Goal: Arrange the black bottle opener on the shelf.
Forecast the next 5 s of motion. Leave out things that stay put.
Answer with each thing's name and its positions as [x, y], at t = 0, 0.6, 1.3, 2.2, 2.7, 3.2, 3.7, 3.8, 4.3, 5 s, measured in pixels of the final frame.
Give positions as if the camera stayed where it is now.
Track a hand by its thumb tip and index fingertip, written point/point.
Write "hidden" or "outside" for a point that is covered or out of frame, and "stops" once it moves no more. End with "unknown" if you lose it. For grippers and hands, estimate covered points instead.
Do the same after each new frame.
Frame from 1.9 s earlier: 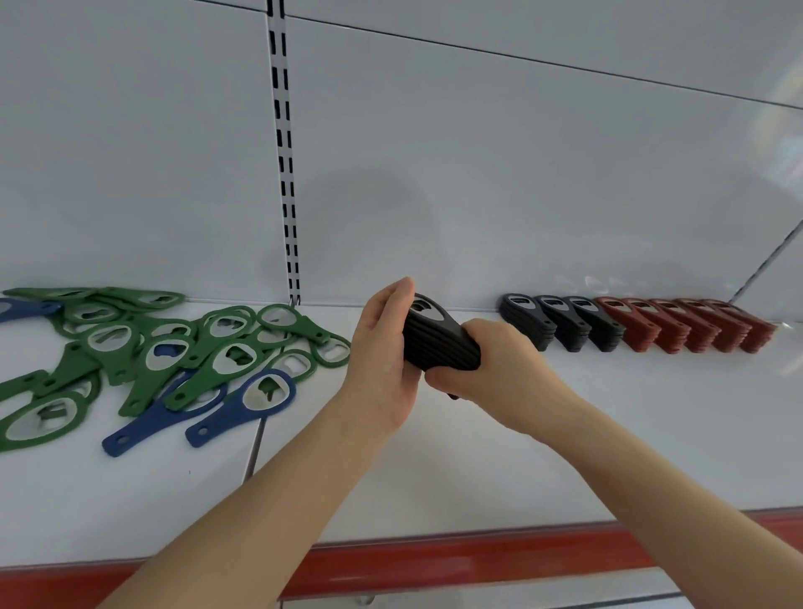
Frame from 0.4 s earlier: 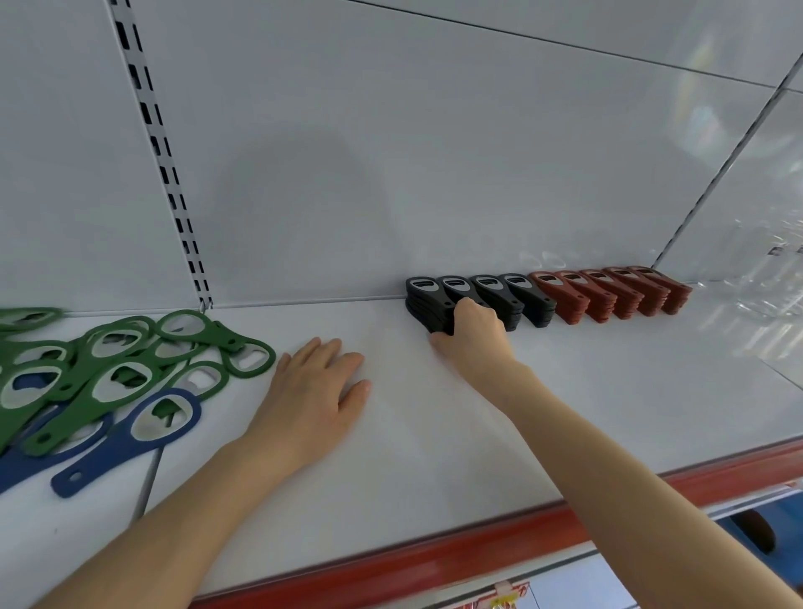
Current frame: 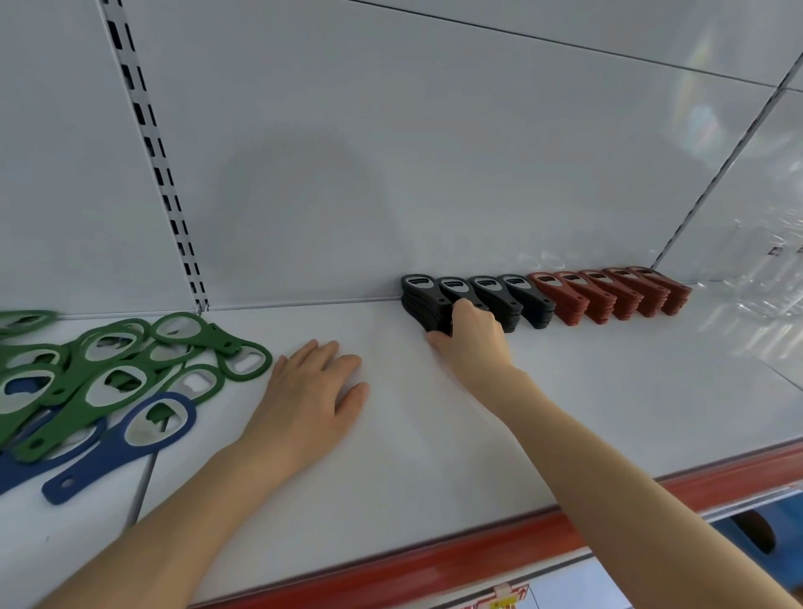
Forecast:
single black bottle opener: hidden hidden hidden [455, 284] [500, 268] [524, 285] [527, 287] [527, 287] hidden hidden
left hand: [361, 390]/[360, 351] [362, 389]/[361, 352] [364, 390]/[359, 353] [364, 390]/[360, 353] [363, 391]/[358, 352] [366, 390]/[358, 354] [367, 391]/[359, 352] [365, 391]/[360, 352] [366, 365]/[356, 345] [416, 332]/[406, 297]
right hand: [435, 327]/[456, 325] [431, 291]/[445, 298] [487, 295]/[503, 317] [442, 296]/[454, 318] [517, 269]/[523, 299] [512, 299]/[514, 316] [478, 298]/[483, 312] [451, 320]/[460, 328] [434, 327]/[454, 324] [434, 323]/[450, 320]

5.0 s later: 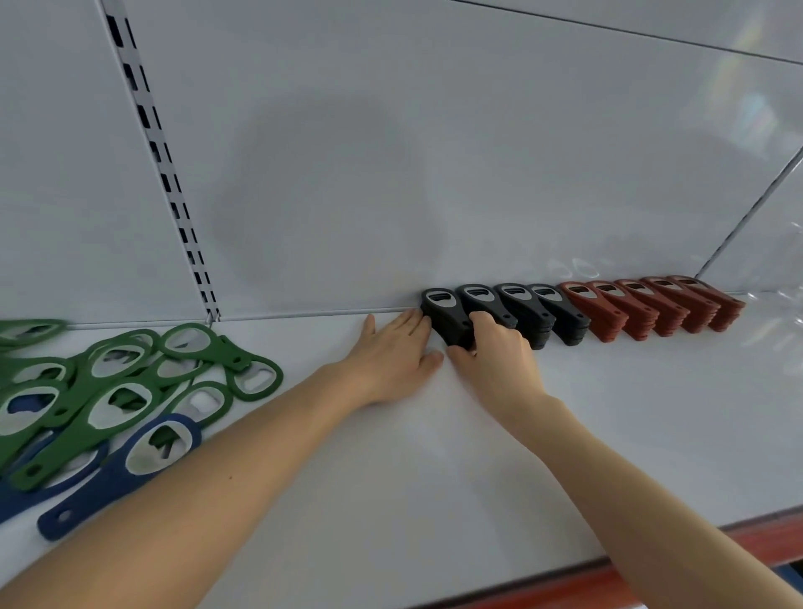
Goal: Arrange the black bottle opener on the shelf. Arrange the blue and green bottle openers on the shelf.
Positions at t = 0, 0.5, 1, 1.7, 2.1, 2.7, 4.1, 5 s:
blue bottle opener: [31, 490] [31, 490] [31, 490] [31, 490] [31, 490] [31, 490] [31, 490] outside
left hand: [436, 348]/[425, 309] [434, 346]/[426, 294] [435, 346]/[428, 307] [435, 346]/[426, 308] [436, 346]/[425, 311] [426, 346]/[402, 349] outside outside
right hand: [455, 338]/[474, 336] [456, 336]/[470, 336] [456, 334]/[476, 336] [500, 322]/[510, 322] [504, 318]/[526, 343] [492, 334]/[495, 307] [44, 442]/[36, 453] outside

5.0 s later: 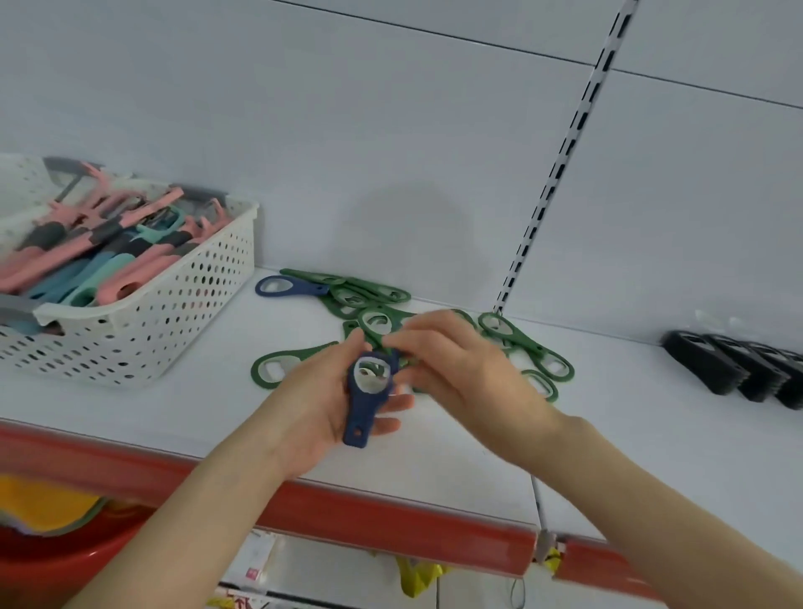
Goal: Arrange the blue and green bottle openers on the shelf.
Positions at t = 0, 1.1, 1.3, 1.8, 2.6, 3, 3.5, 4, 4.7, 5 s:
stack of blue bottle openers: [365, 396] [346, 374] [344, 377] [316, 374] [245, 368] [275, 340] [458, 365] [643, 427] [645, 424] [695, 360]
blue bottle opener: hidden [425, 355] [424, 354] [329, 325] hidden hidden hidden hidden hidden hidden
left hand: [371, 334]/[402, 354] [347, 325]/[362, 313] [345, 328]/[363, 319] [293, 314]/[328, 322] [243, 334]/[248, 318] [254, 292]/[265, 287] [469, 351]/[457, 324] [641, 425]/[635, 412] [614, 411]/[617, 415] [660, 301]/[667, 316]
right hand: [395, 366]/[379, 338] [422, 350]/[445, 360] [401, 336]/[429, 342] [331, 330]/[331, 320] [322, 281]/[328, 282] [315, 343]/[334, 371] [481, 398]/[476, 387] [664, 448]/[643, 420] [680, 449]/[673, 437] [734, 404]/[721, 410]

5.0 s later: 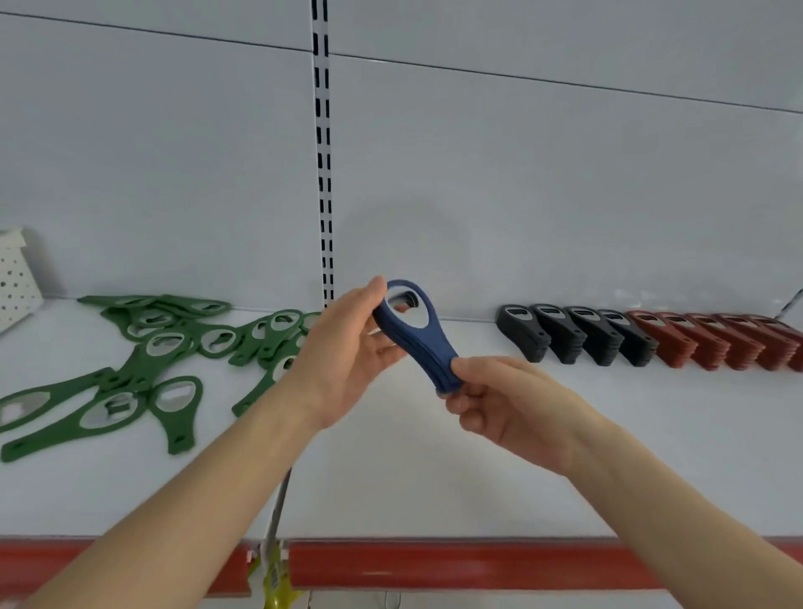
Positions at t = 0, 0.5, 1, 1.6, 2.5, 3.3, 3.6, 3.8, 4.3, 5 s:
stack of blue bottle openers: [418, 335] [396, 332] [412, 330] [502, 363] [484, 331] stops
stack of green bottle openers: [266, 384] [266, 384] [266, 384] [266, 384] [266, 384] [266, 384] [266, 384] [266, 384] [290, 377] [273, 394]
green bottle opener: [308, 390] [308, 390] [308, 390] [308, 390] [308, 390] [308, 390] [308, 390] [308, 390] [308, 390] [279, 388]
left hand: [388, 280]/[406, 294] [352, 263]/[388, 268] [375, 268]/[409, 275] [429, 399]/[425, 358] [417, 414]/[427, 367] [419, 414]/[425, 368] [420, 415]/[426, 367] [423, 418]/[427, 372] [314, 411]/[316, 402] [232, 375]/[247, 364]
right hand: [438, 375]/[438, 383] [424, 348]/[424, 354] [410, 356]/[426, 343] [510, 375]/[510, 363] [497, 356]/[495, 356] [498, 350]/[495, 336] [498, 351]/[494, 342] [496, 351]/[495, 346] [377, 369]/[388, 376] [253, 412]/[256, 359]

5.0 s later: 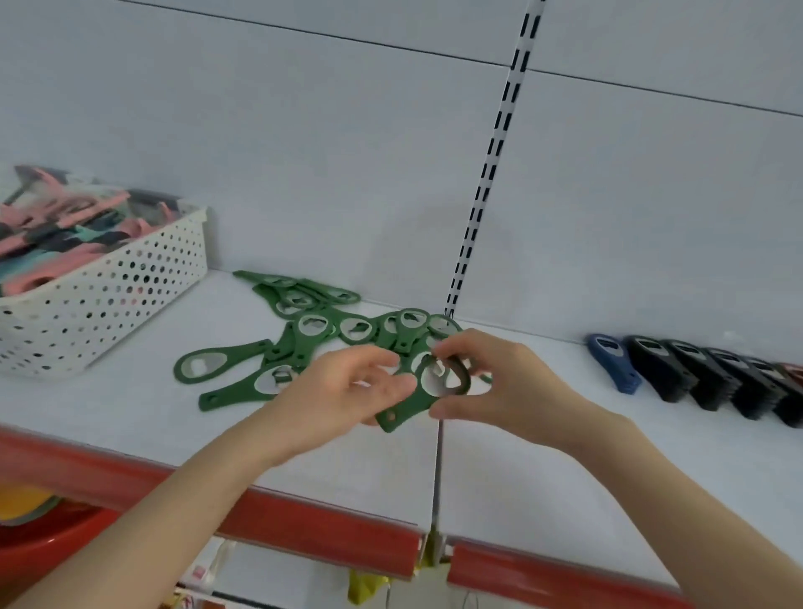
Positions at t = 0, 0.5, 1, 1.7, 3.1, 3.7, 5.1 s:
stack of green bottle openers: [420, 390] [276, 358] [270, 379] [249, 380] [176, 363] [178, 363] [229, 364]
green bottle opener: [423, 384] [390, 379] [246, 379] hidden hidden hidden hidden
green bottle opener: [331, 389] [331, 389] [331, 389] [254, 356] hidden hidden hidden
green bottle opener: [248, 389] hidden hidden hidden [290, 391] [199, 355] hidden
left hand: [424, 371]/[415, 359] [288, 343]/[302, 324] [277, 347]/[301, 347] [232, 302]/[266, 302] [164, 328]/[155, 289] [129, 305]/[148, 304] [183, 271]/[217, 303]
right hand: [422, 407]/[427, 357] [416, 375]/[421, 354] [302, 315]/[298, 314] [224, 349]/[263, 355] [227, 386]/[221, 354] [160, 348]/[149, 345] [287, 338]/[297, 346]

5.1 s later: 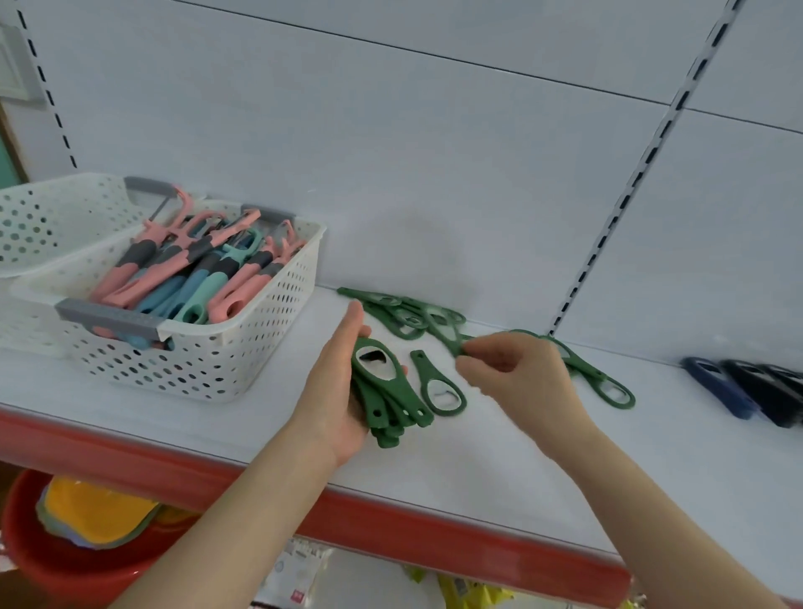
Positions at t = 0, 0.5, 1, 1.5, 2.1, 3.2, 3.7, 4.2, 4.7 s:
stack of green bottle openers: [385, 389] [475, 377] [542, 425] [542, 422] [536, 421] [559, 393] [590, 381] [609, 393] [661, 394]
left hand: [369, 298]/[390, 328] [490, 322]/[471, 308] [553, 440]/[542, 401] [538, 420]/[530, 375] [527, 419]/[517, 367] [554, 378]/[537, 350] [569, 309]/[564, 310] [594, 317]/[583, 329] [685, 343]/[665, 340]
right hand: [460, 365]/[466, 373] [491, 388]/[461, 387] [559, 445]/[537, 400] [565, 443]/[554, 400] [567, 447]/[543, 390] [587, 429]/[570, 404] [640, 382]/[584, 399] [636, 444]/[631, 408] [647, 427]/[648, 382]

